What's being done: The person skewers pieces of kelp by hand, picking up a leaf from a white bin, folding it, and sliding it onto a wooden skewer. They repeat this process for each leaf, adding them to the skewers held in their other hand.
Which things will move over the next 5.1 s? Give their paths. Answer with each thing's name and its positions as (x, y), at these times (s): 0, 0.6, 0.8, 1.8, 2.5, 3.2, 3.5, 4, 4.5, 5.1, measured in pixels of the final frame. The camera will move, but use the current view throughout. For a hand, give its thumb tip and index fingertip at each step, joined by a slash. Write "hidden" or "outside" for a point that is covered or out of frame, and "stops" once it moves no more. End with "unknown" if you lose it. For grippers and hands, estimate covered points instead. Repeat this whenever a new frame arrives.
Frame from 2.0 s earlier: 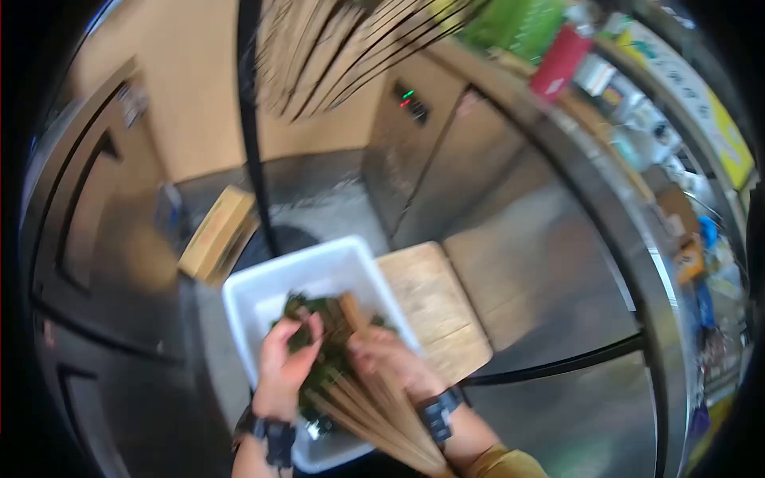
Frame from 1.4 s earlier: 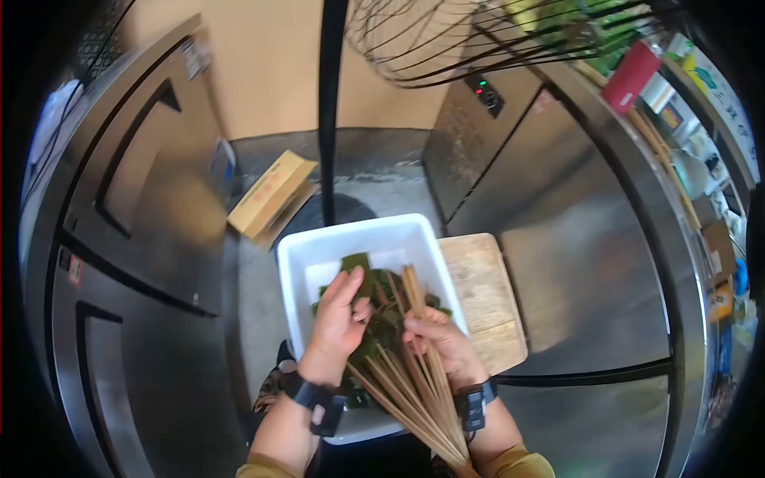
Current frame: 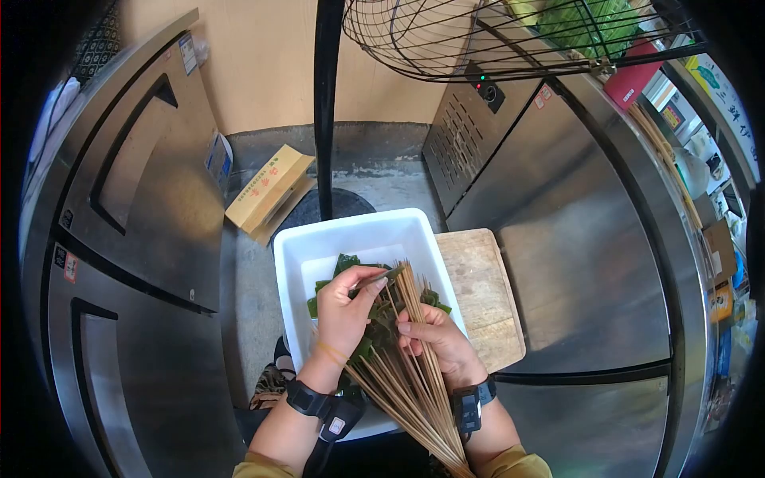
green kelp piece: (380, 278) (370, 279) (371, 280) (373, 283) (400, 310) hidden hidden hidden hidden hidden
green kelp piece: hidden hidden hidden hidden hidden (340, 289) (346, 275) (365, 277) (372, 285) (404, 312)
left hand: (379, 275)/(382, 277) (363, 268)/(365, 265) (361, 267)/(366, 271) (364, 273)/(369, 271) (394, 305)/(391, 297) (337, 273)/(347, 267) (346, 273)/(352, 262) (366, 279)/(364, 272) (370, 293)/(366, 280) (407, 319)/(404, 314)
right hand: (402, 325)/(401, 322) (396, 336)/(396, 328) (395, 337)/(395, 329) (395, 335)/(396, 327) (405, 322)/(408, 318) (416, 310)/(408, 314) (413, 311)/(411, 316) (410, 314)/(409, 316) (410, 315)/(409, 314) (413, 315)/(411, 308)

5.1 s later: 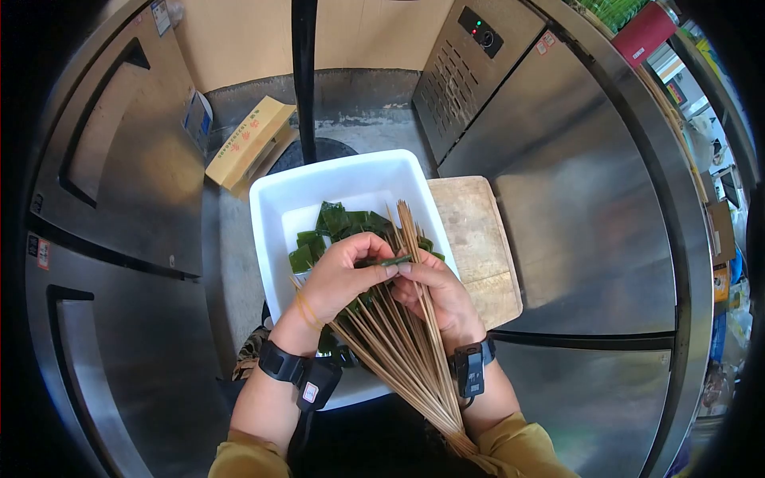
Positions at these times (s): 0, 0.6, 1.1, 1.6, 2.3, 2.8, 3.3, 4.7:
green kelp piece: (392, 262) (396, 262) (392, 259) (391, 261) (345, 201) (339, 200) (364, 220) (357, 222)
left hand: (395, 270)/(391, 264) (391, 250)/(395, 261) (396, 266)/(393, 264) (387, 248)/(389, 255) (335, 194)/(343, 197) (330, 195)/(344, 199) (359, 215)/(367, 226) (352, 217)/(356, 208)
right hand: (402, 265)/(400, 257) (402, 266)/(402, 263) (402, 265)/(402, 261) (395, 271)/(395, 264) (382, 279)/(383, 271) (380, 281)/(385, 274) (386, 275)/(391, 269) (381, 282)/(386, 274)

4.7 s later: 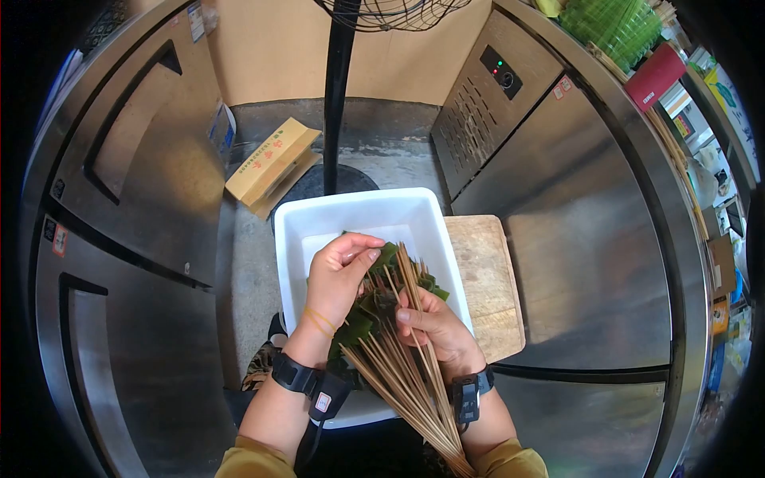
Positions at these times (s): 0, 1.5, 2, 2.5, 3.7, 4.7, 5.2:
green kelp piece: hidden (349, 265) (357, 248) (362, 240) (371, 248) (379, 254) (401, 288)
left hand: (377, 251)/(382, 242) (350, 256)/(352, 244) (354, 247)/(357, 244) (363, 244)/(359, 232) (368, 246)/(366, 245) (370, 250)/(376, 242) (393, 286)/(397, 273)
right hand: (399, 312)/(404, 306) (409, 300)/(399, 297) (408, 298)/(398, 296) (404, 303)/(402, 302) (400, 305)/(398, 301) (400, 306)/(399, 300) (407, 306)/(405, 297)

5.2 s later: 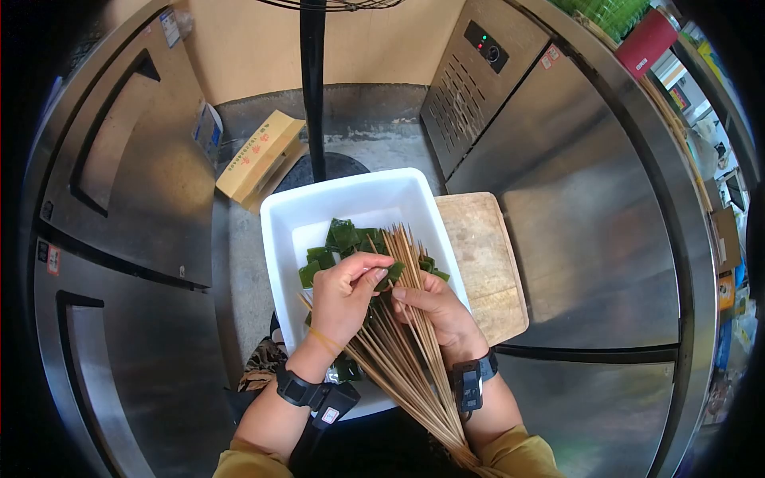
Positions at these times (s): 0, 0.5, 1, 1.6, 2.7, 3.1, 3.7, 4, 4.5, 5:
bundle of wooden skewers: (417, 349) (420, 348) (418, 351) (423, 355) (443, 361) (434, 355) (424, 351) stops
handful of kelp pieces: hidden hidden hidden hidden hidden hidden (350, 301) (361, 267) (377, 283) (386, 299)
left hand: (382, 272)/(385, 258) (381, 273)/(371, 270) (375, 268)/(369, 260) (358, 366)/(357, 370) (366, 378)/(386, 362) (366, 393)/(371, 389) (330, 281)/(349, 267) (335, 247)/(340, 242) (366, 265)/(386, 250) (378, 276)/(395, 266)
right hand: (398, 292)/(395, 283) (408, 283)/(405, 282) (395, 295)/(397, 289) (419, 289)/(412, 282) (423, 279)/(426, 289) (420, 287)/(415, 278) (415, 283)/(412, 278) (413, 283)/(407, 278) (417, 273)/(407, 278) (414, 282)/(406, 273)

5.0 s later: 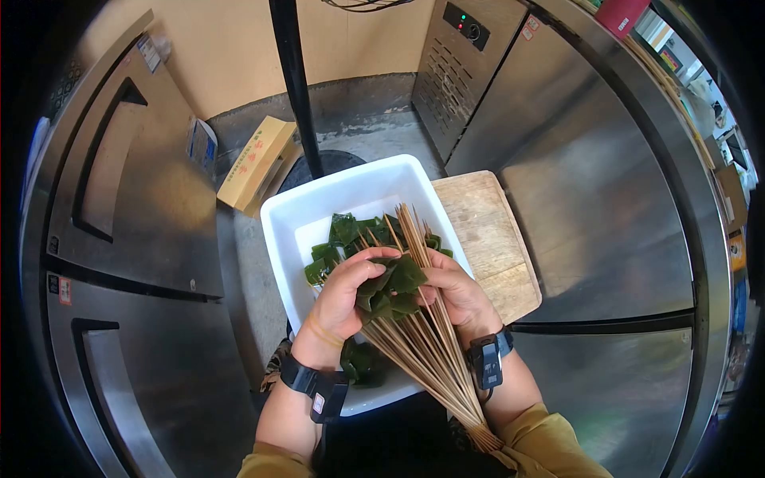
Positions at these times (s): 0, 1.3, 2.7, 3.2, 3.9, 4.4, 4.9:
handful of kelp pieces: (390, 287) (372, 280) (344, 273) (345, 279) (342, 271) (345, 267) (376, 263)
left hand: (378, 264)/(395, 253) (352, 253)/(368, 237) (330, 255)/(349, 228) (338, 260)/(344, 239) (313, 255)/(346, 228) (330, 248)/(343, 223) (412, 279)/(379, 234)

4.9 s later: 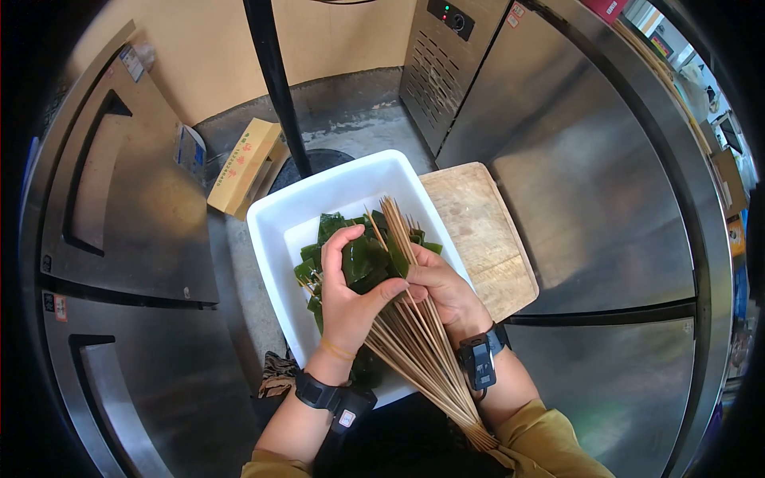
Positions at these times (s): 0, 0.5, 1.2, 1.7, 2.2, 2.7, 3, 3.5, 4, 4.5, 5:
handful of kelp pieces: (362, 264) (353, 272) (352, 283) (317, 237) (311, 226) (318, 233) (309, 233) (312, 233) (314, 236) (349, 267) (345, 263)
left hand: (400, 279)/(363, 234) (359, 266)/(349, 228) (368, 263)/(369, 264) (331, 222)/(329, 219) (323, 209)/(325, 205) (334, 219)/(336, 223) (324, 217)/(327, 221) (331, 225)/(333, 221) (333, 231)/(335, 215) (363, 260)/(366, 244) (363, 260)/(362, 255)
right hand: (397, 266)/(393, 253) (402, 263)/(396, 249) (395, 268)/(395, 251) (393, 266)/(388, 257) (380, 275)/(377, 269) (382, 274)/(380, 268) (378, 278)/(376, 273) (377, 285)/(375, 277) (377, 284)/(376, 276) (384, 277)/(385, 271) (399, 261)/(394, 264)

